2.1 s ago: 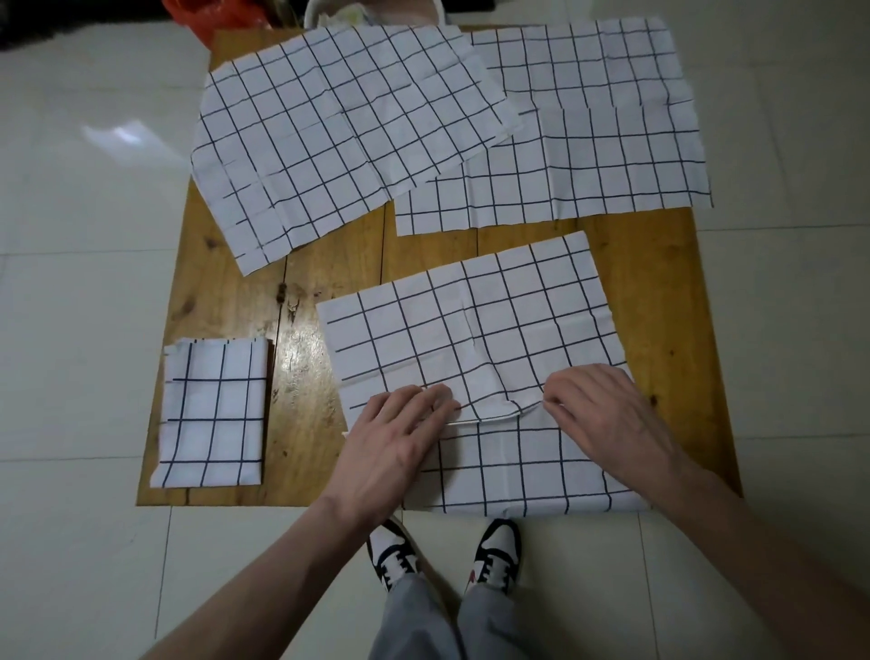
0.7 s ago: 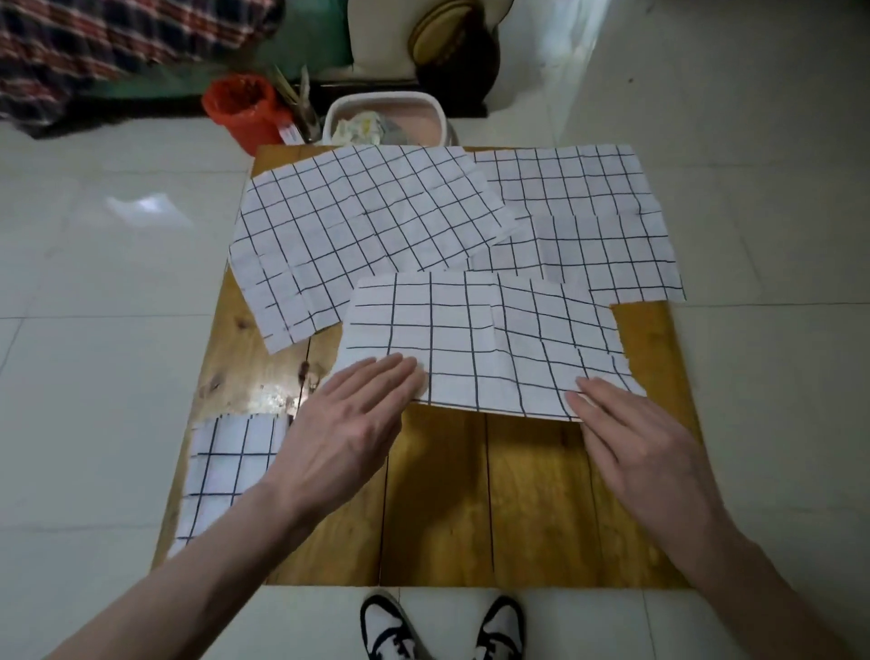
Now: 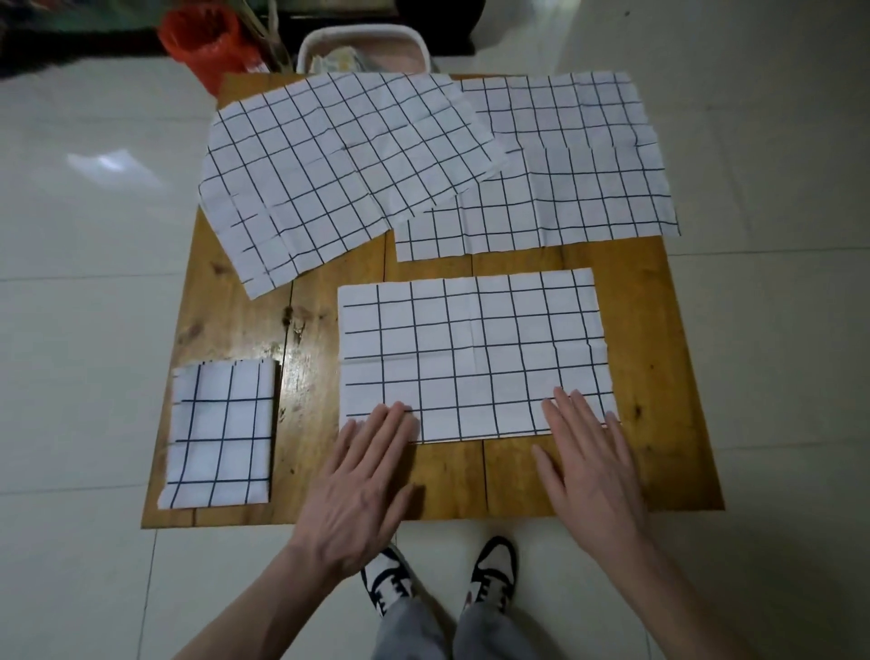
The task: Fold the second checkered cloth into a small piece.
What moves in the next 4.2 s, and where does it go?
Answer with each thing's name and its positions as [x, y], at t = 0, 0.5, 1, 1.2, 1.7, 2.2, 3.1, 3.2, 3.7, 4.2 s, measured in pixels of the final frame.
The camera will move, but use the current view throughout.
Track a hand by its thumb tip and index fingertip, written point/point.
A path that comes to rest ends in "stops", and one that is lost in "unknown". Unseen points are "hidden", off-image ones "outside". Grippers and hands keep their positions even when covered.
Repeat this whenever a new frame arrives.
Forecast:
white checkered cloth: [474, 357] [474, 355] [475, 356] [474, 357] [474, 357] [475, 357] [483, 365] [483, 366] [458, 362] [410, 358]
left hand: [414, 479]/[403, 415] [448, 496]/[424, 426] [415, 494]/[386, 425] [415, 492]/[380, 424] [420, 466]/[383, 415] [478, 460]/[463, 405] [490, 472]/[465, 412] [492, 473]/[465, 412] [483, 467]/[462, 408] [383, 461]/[362, 413]
right hand: [540, 445]/[550, 401] [437, 497]/[453, 428] [547, 473]/[568, 418] [573, 469]/[597, 417] [580, 452]/[594, 416] [592, 406]/[631, 389] [600, 407]/[595, 424] [609, 404]/[594, 431] [529, 403]/[532, 360] [387, 427]/[385, 383]

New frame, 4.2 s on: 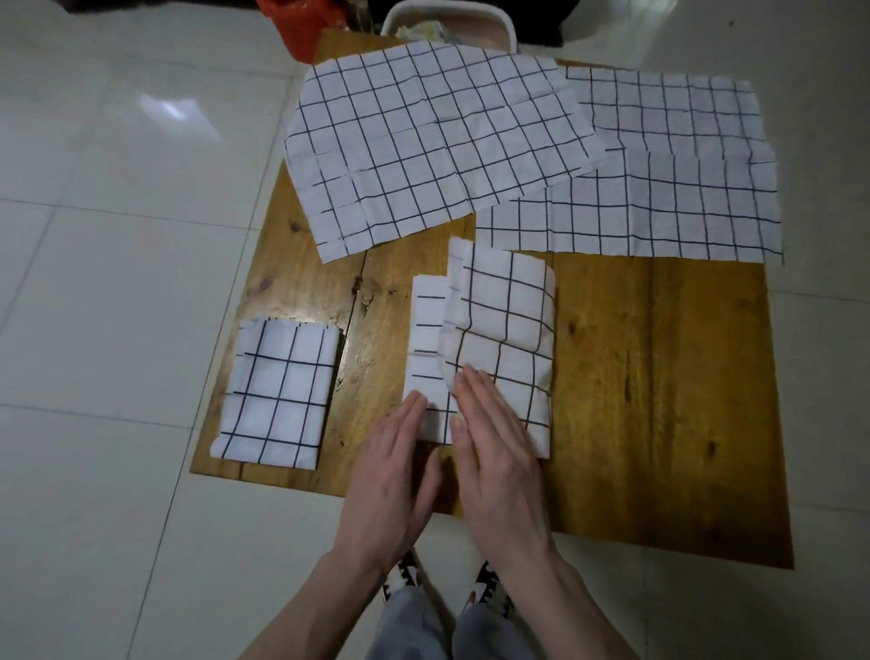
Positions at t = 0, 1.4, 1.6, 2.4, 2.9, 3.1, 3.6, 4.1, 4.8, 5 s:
white checkered cloth: [487, 350] [495, 356] [505, 362] [511, 357] [511, 356] [511, 355] [509, 357] [515, 363] [532, 369] [516, 366]
left hand: [439, 451]/[424, 398] [471, 478]/[455, 419] [457, 456]/[439, 399] [489, 492]/[479, 429] [474, 492]/[456, 426] [467, 493]/[447, 427] [478, 487]/[447, 426] [494, 470]/[470, 410] [513, 473]/[484, 415] [495, 467]/[480, 417]
right hand: [460, 418]/[461, 371] [567, 387]/[555, 345] [559, 416]/[567, 378] [491, 493]/[502, 431] [561, 463]/[587, 415] [564, 460]/[596, 414] [573, 433]/[594, 405] [564, 408]/[607, 396] [597, 412]/[602, 386] [565, 413]/[562, 376]

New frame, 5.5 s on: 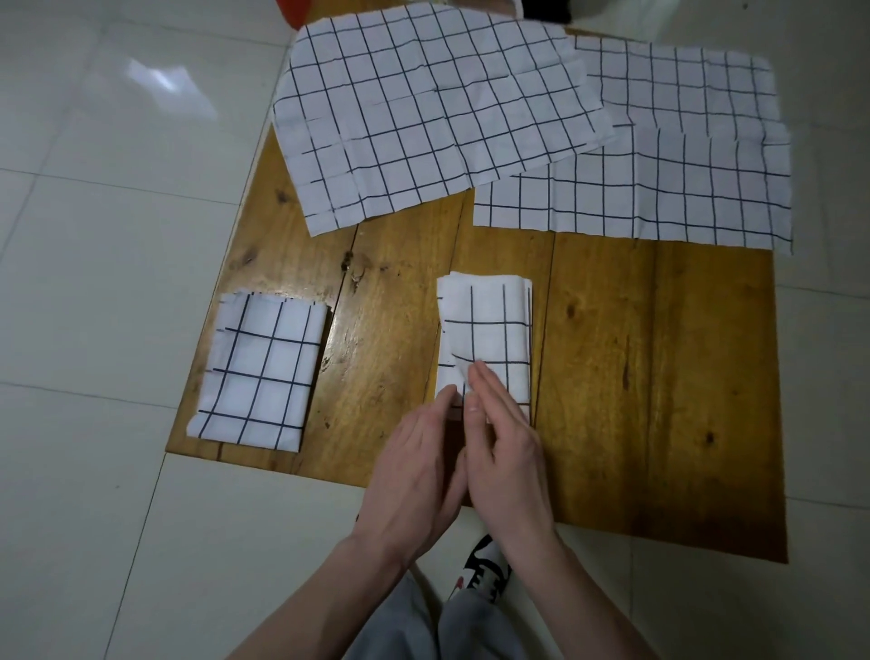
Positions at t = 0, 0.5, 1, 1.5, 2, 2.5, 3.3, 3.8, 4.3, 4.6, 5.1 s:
white checkered cloth: [485, 343] [482, 348] [498, 349] [504, 359] [506, 361] [506, 360] [499, 359] [498, 355] [490, 355] [473, 368] [430, 397]
left hand: [473, 449]/[454, 390] [473, 460]/[474, 408] [457, 427]/[441, 375] [465, 455]/[460, 395] [462, 467]/[455, 409] [466, 471]/[454, 407] [473, 461]/[453, 406] [459, 367]/[437, 324] [462, 359]/[438, 334] [449, 384]/[438, 346] [365, 376]/[375, 383]
right hand: [471, 397]/[470, 362] [504, 376]/[498, 339] [521, 404]/[529, 365] [495, 434]/[511, 386] [468, 464]/[486, 407] [537, 457]/[566, 408] [555, 381]/[585, 343] [527, 405]/[560, 364] [509, 365]/[559, 329] [506, 358]/[509, 345] [450, 381]/[461, 371]

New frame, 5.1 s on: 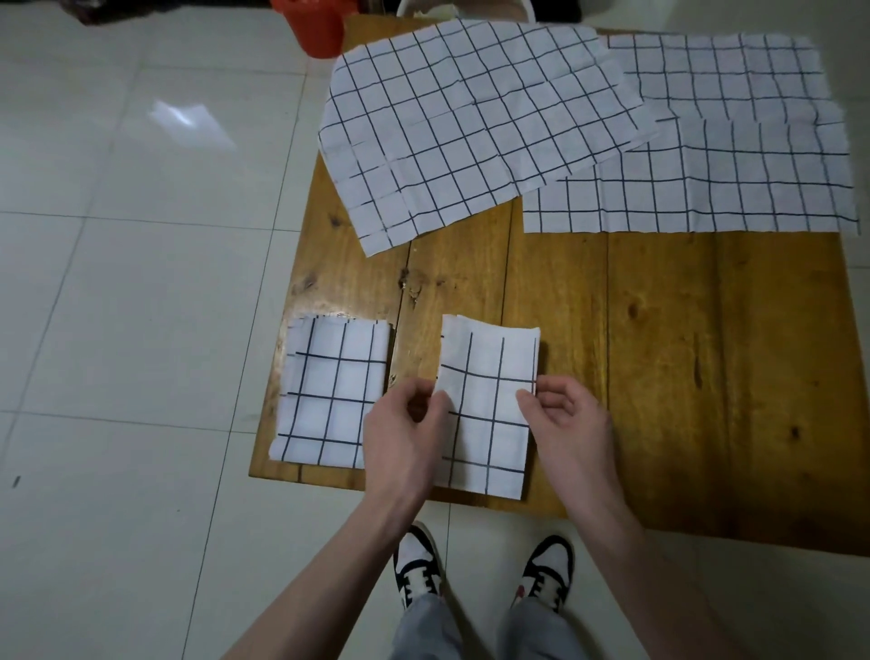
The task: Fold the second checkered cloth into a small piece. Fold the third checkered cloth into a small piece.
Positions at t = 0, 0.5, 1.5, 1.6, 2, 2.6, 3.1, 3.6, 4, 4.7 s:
white checkered cloth: [485, 406] [458, 406] [456, 368] stops
left hand: [438, 390]/[450, 397] [414, 392]/[415, 405] unknown
right hand: [521, 390]/[532, 379] [498, 392]/[509, 379] unknown

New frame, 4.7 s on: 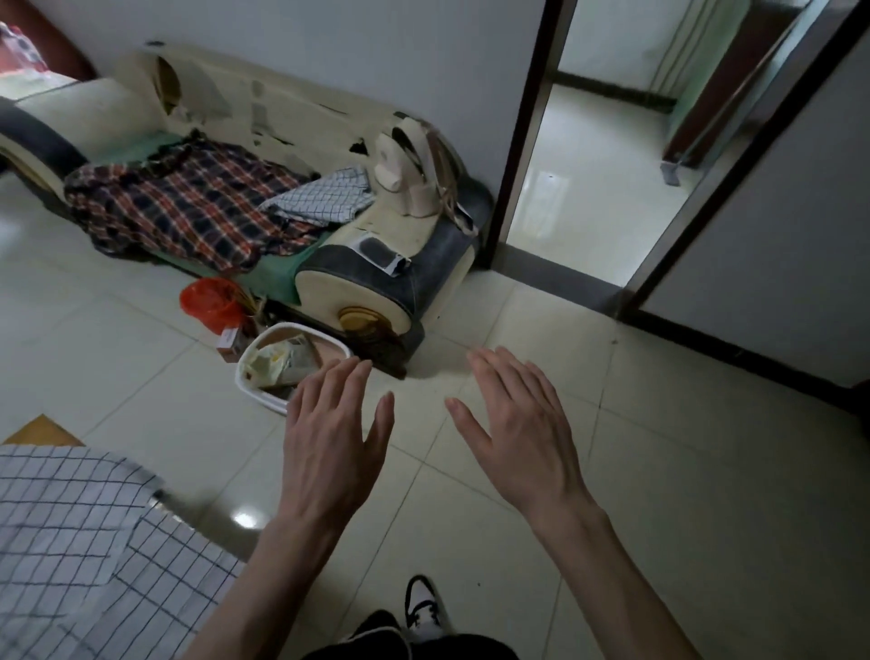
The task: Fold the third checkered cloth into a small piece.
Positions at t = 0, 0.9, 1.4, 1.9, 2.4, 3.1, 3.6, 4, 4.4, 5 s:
white checkered cloth: [65, 538] [65, 538] [65, 538] [65, 538] [65, 538] [65, 538] [65, 538] [43, 538] [46, 536] [50, 536]
left hand: [388, 398]/[364, 367] [274, 242]/[242, 244] [187, 269]/[150, 284] [42, 350]/[6, 384] outside outside outside [12, 543]/outside [26, 544]/[4, 567] [30, 551]/[10, 576]
right hand: [455, 397]/[475, 353] [313, 213]/[311, 198] [213, 233]/[197, 220] [52, 297]/[19, 291] outside outside outside [25, 518]/outside [19, 521]/outside [4, 517]/outside

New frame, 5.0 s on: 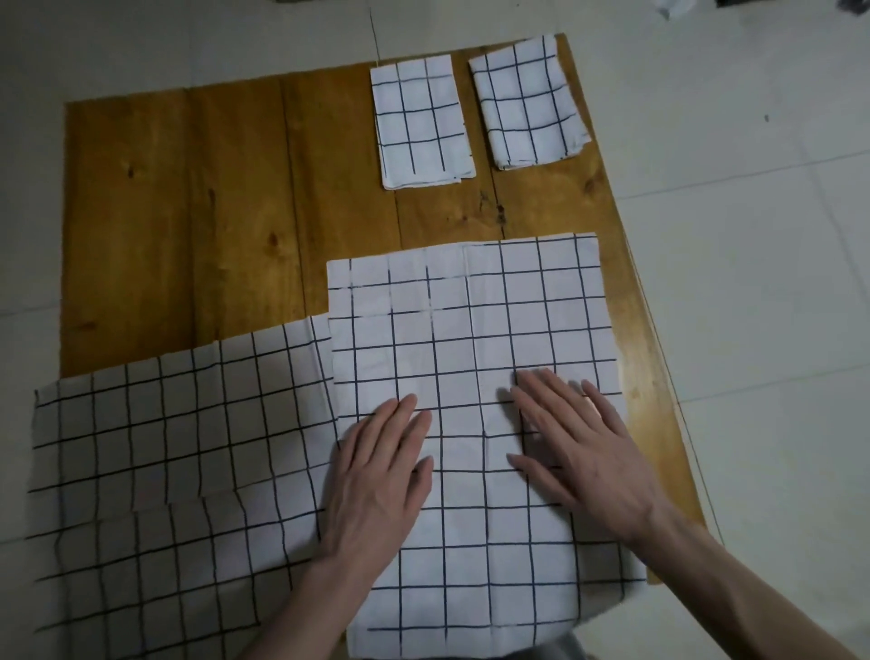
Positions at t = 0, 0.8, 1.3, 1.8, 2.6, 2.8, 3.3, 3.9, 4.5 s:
white checkered cloth: [480, 438] [481, 435] [463, 332] [455, 363] [468, 377] [447, 296] [448, 235] [454, 346] [454, 345]
left hand: [425, 456]/[420, 412] [404, 451]/[401, 435] [322, 292]/[339, 274] [375, 473]/[395, 445] [377, 482]/[397, 455] [335, 345]/[355, 317] [282, 353]/[321, 316] [393, 488]/[389, 433] [453, 503]/[405, 438]
right hand: [519, 451]/[519, 384] [558, 421]/[552, 410] [565, 259]/[552, 236] [580, 444]/[561, 422] [581, 442]/[556, 412] [564, 286]/[544, 272] [611, 324]/[586, 283] [550, 437]/[542, 382] [440, 515]/[446, 434]

